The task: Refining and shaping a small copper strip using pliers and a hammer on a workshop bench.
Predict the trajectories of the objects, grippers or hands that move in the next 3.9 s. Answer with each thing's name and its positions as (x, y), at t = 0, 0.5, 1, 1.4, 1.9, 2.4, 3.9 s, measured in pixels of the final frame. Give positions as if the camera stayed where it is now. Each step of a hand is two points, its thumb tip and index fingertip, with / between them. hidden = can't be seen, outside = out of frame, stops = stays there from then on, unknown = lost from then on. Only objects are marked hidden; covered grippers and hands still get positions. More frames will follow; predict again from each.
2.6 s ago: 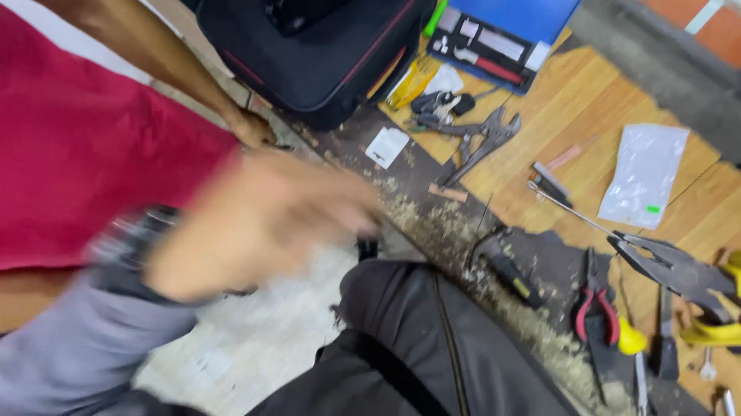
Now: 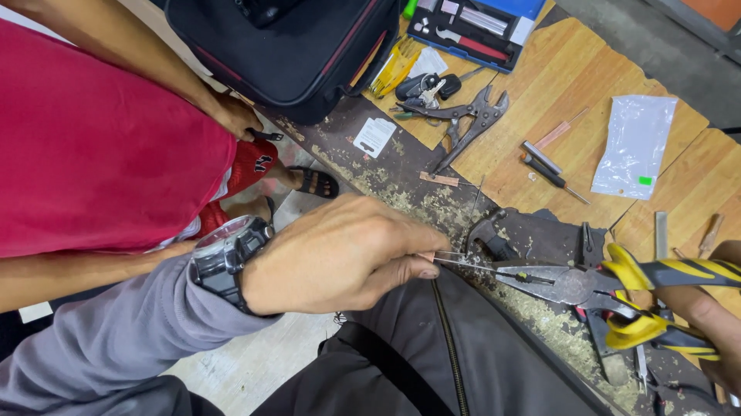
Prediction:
yellow and black combination pliers: (619, 291) (616, 293) (604, 270) (592, 227) (564, 203) (547, 204) (504, 224)
small copper strip with wire: (431, 257) (431, 257) (434, 229) (452, 195) (455, 193) (465, 200) (463, 206)
left hand: (437, 266)/(408, 268) (439, 266)/(419, 267) (448, 246)/(460, 227) (442, 190)/(458, 190) (455, 199)/(461, 196) (456, 202)/(471, 201) (458, 202)/(469, 196)
right hand: (685, 327)/(657, 278) (669, 323)/(656, 286) (656, 257)/(689, 247) (644, 208)/(694, 239) (654, 189)/(619, 182) (613, 206)/(590, 191) (528, 256)/(519, 231)

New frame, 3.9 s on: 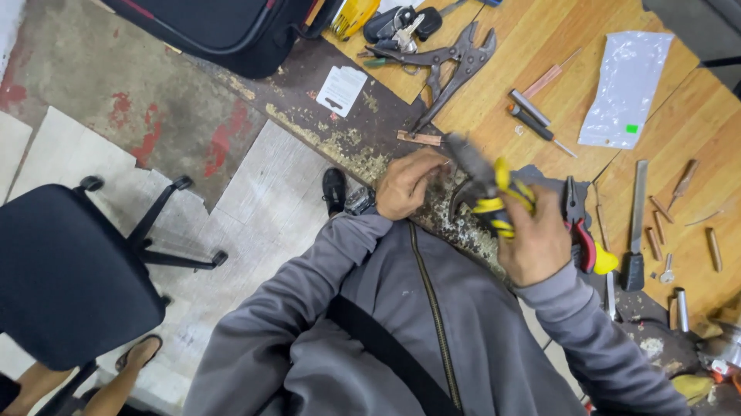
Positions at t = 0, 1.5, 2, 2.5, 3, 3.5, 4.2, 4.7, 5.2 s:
yellow and black combination pliers: (492, 187) (501, 143) stops
grey metal locking pliers: (450, 65) (450, 65) (450, 65) (450, 65) (450, 65) (447, 61) (432, 122) (419, 350) (434, 307)
small copper strip with wire: (442, 165) (448, 172) (434, 174) (439, 174) (434, 163) (383, 153) (341, 126) (371, 162) (407, 201)
left hand: (437, 161)/(450, 154) (446, 168)/(455, 163) (432, 170)/(441, 162) (442, 174)/(447, 166) (431, 166)/(439, 156) (392, 156)/(391, 137) (336, 134)/(349, 109) (363, 159)/(388, 162) (396, 198)/(415, 195)
right hand: (511, 214)/(503, 190) (454, 159)/(449, 163) (446, 175)/(463, 149) (468, 197)/(477, 184) (450, 170)/(452, 160) (433, 110)/(456, 112) (448, 140)/(443, 130) (452, 366)/(403, 318) (449, 340)/(386, 290)

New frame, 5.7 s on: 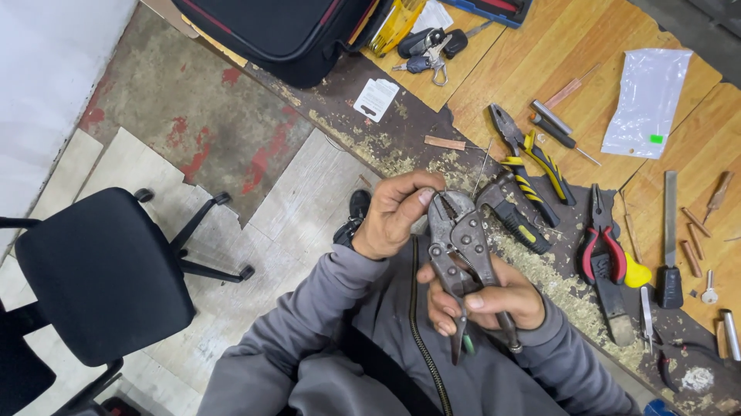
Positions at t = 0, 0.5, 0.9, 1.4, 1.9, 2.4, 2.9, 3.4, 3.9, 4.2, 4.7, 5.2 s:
grey metal locking pliers: (461, 254) (453, 261) (458, 223) (462, 201) (442, 185) (449, 187) (460, 194) (469, 201) (471, 208) (472, 209) (460, 194) (470, 181)
small copper strip with wire: (435, 193) (446, 210) (445, 177) (449, 167) (430, 155) (439, 157) (441, 164) (448, 170) (450, 178) (449, 171) (432, 155) (437, 144)
left hand: (430, 188)/(448, 189) (435, 214)/(453, 214) (438, 182)/(453, 164) (442, 178)/(444, 155) (421, 180)/(410, 146) (430, 170)/(442, 147) (435, 164)/(448, 153) (443, 172)/(459, 157) (441, 182)/(460, 168) (443, 177)/(459, 164) (432, 168)/(434, 135) (480, 215)/(458, 204)
right hand: (468, 308)/(421, 279) (450, 290)/(445, 317) (450, 259)/(454, 239) (463, 216)/(486, 171) (448, 208)/(469, 166) (453, 208)/(468, 163) (456, 221)/(478, 170) (469, 231)/(482, 180) (476, 237)/(482, 188) (472, 243)/(478, 199) (471, 198)/(467, 179) (473, 190)/(475, 170)

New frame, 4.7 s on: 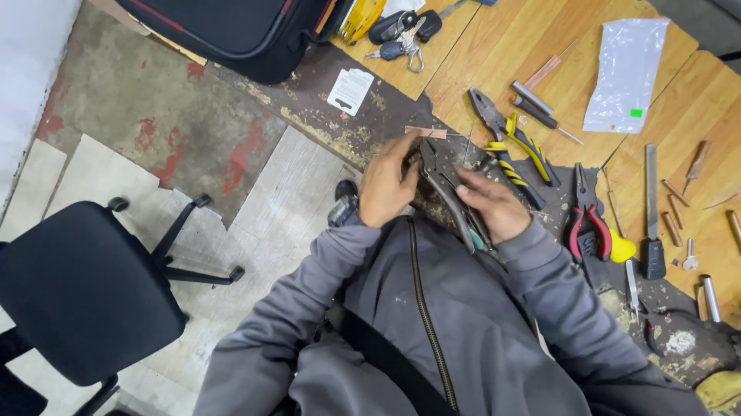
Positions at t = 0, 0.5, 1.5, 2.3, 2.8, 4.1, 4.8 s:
grey metal locking pliers: (447, 191) (457, 175) (470, 179) (627, 87) stops
small copper strip with wire: (415, 150) (419, 137) (433, 134) (487, 157) (501, 175) (533, 168) (510, 169)
left hand: (416, 165)/(415, 130) (468, 209)/(445, 198) (438, 136)/(435, 125) (489, 164)/(494, 158) (503, 184)/(510, 178) (521, 162)/(540, 145) (521, 172)/(530, 159)
right hand: (458, 192)/(453, 171) (459, 183)/(460, 161) (479, 185)/(475, 167) (511, 161)/(508, 135) (537, 146)/(532, 144) (568, 181)/(579, 166) (550, 154)/(550, 139)

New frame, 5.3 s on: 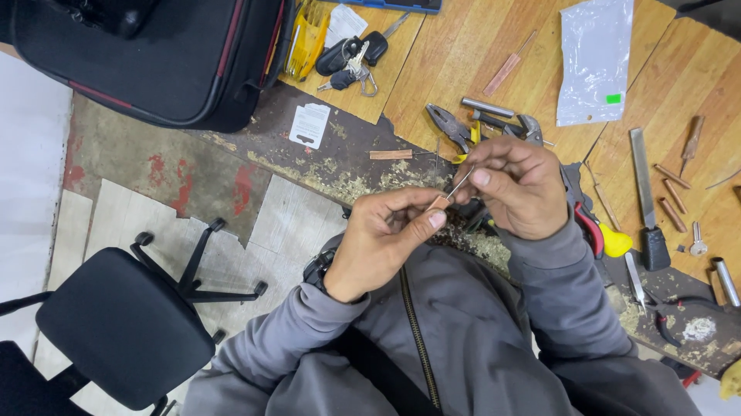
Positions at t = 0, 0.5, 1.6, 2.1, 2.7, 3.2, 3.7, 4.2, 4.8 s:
small copper strip with wire: (439, 205) (436, 201) (426, 189) (433, 201) (441, 207) (369, 188) (359, 180) (416, 190) (415, 175)
small copper strip with wire: (391, 155) (391, 155) (391, 155) (391, 155) (391, 155) (391, 155) (388, 160) (417, 171) (399, 171)
left hand: (444, 216)/(452, 200) (442, 210)/(453, 195) (433, 197)/(438, 179) (438, 208)/(446, 188) (444, 216)/(449, 194) (372, 176)/(371, 160) (362, 173)/(357, 157) (412, 176)/(404, 154) (412, 180)/(415, 162)
right hand: (478, 176)/(473, 159) (471, 178)/(468, 167) (459, 168)/(453, 139) (457, 166)/(459, 161) (459, 173)/(463, 173) (443, 157)/(444, 148) (404, 160)/(411, 142) (446, 169)/(461, 165) (423, 172)/(432, 173)

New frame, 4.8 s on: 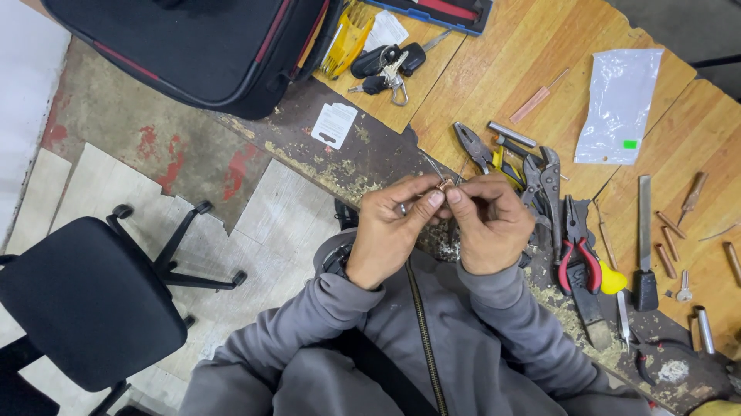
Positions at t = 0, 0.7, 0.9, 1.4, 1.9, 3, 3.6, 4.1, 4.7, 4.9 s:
small copper strip with wire: (443, 191) (435, 193) (431, 190) (431, 203) (439, 209) (441, 214) stops
small copper strip with wire: (448, 188) (440, 189) (437, 187) (452, 197) (467, 204) (476, 212) (483, 213) (487, 212) (491, 208) (485, 210)
left hand: (441, 196)/(446, 178) (429, 186)/(439, 174) (426, 185)/(439, 178) (427, 195)/(446, 191) (439, 204)/(458, 201) (442, 207)/(467, 202) stops
right hand: (452, 189)/(460, 191) (438, 196)/(445, 191) (427, 200)/(434, 192) (456, 190)/(450, 176) (466, 193)/(460, 187) (474, 186)/(470, 181) (480, 184)/(480, 178) (480, 185)/(480, 177) (478, 196)/(479, 175) (477, 195)/(478, 176)

